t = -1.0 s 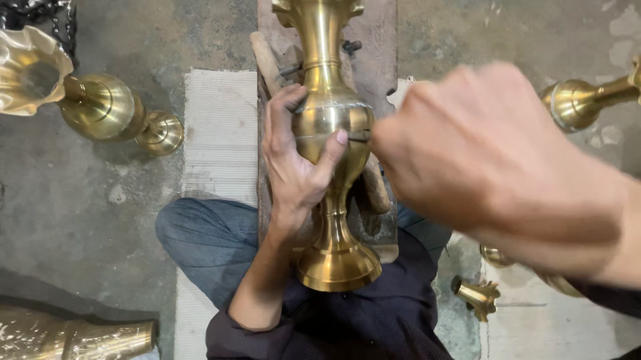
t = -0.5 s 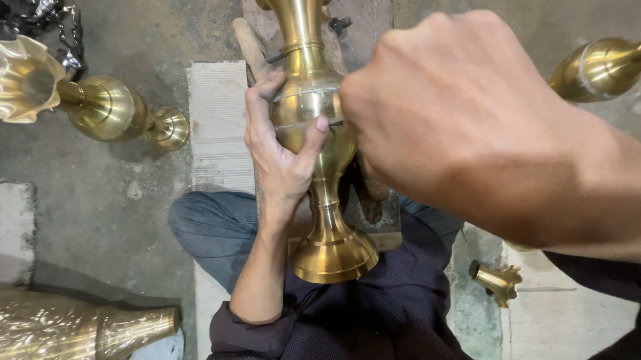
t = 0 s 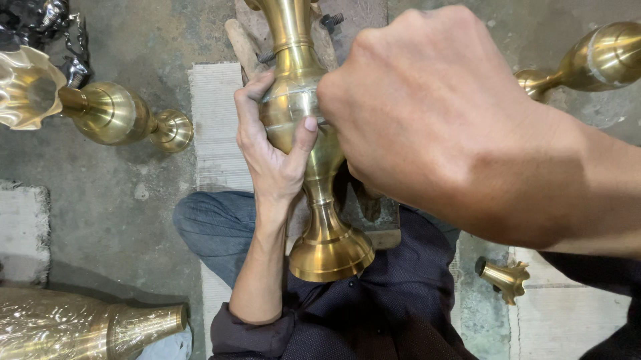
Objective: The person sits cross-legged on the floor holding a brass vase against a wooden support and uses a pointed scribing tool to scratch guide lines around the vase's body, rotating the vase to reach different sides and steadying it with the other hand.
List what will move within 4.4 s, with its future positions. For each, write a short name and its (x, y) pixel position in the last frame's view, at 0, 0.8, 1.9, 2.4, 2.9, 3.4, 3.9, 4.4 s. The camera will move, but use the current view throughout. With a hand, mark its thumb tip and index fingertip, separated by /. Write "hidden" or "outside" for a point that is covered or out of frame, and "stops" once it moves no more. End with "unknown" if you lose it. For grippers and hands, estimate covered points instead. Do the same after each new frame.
metal scribing divider: (327, 120) (334, 116) (355, 104) (352, 124) (340, 135) (358, 132) (369, 131) hidden
left hand: (317, 118)/(277, 85) (285, 119)/(274, 77) (295, 120)/(276, 78) (290, 121)/(277, 81) (290, 120)/(279, 80) (291, 121)/(275, 82) (293, 124)/(279, 84) (286, 124)/(276, 83)
right hand: (371, 114)/(391, 120) (347, 121)/(373, 116) (373, 121)/(357, 81) (371, 147)/(391, 121) (382, 127)/(404, 157) (360, 144)/(351, 100) (381, 153)/(357, 115) (376, 114)/(358, 115)

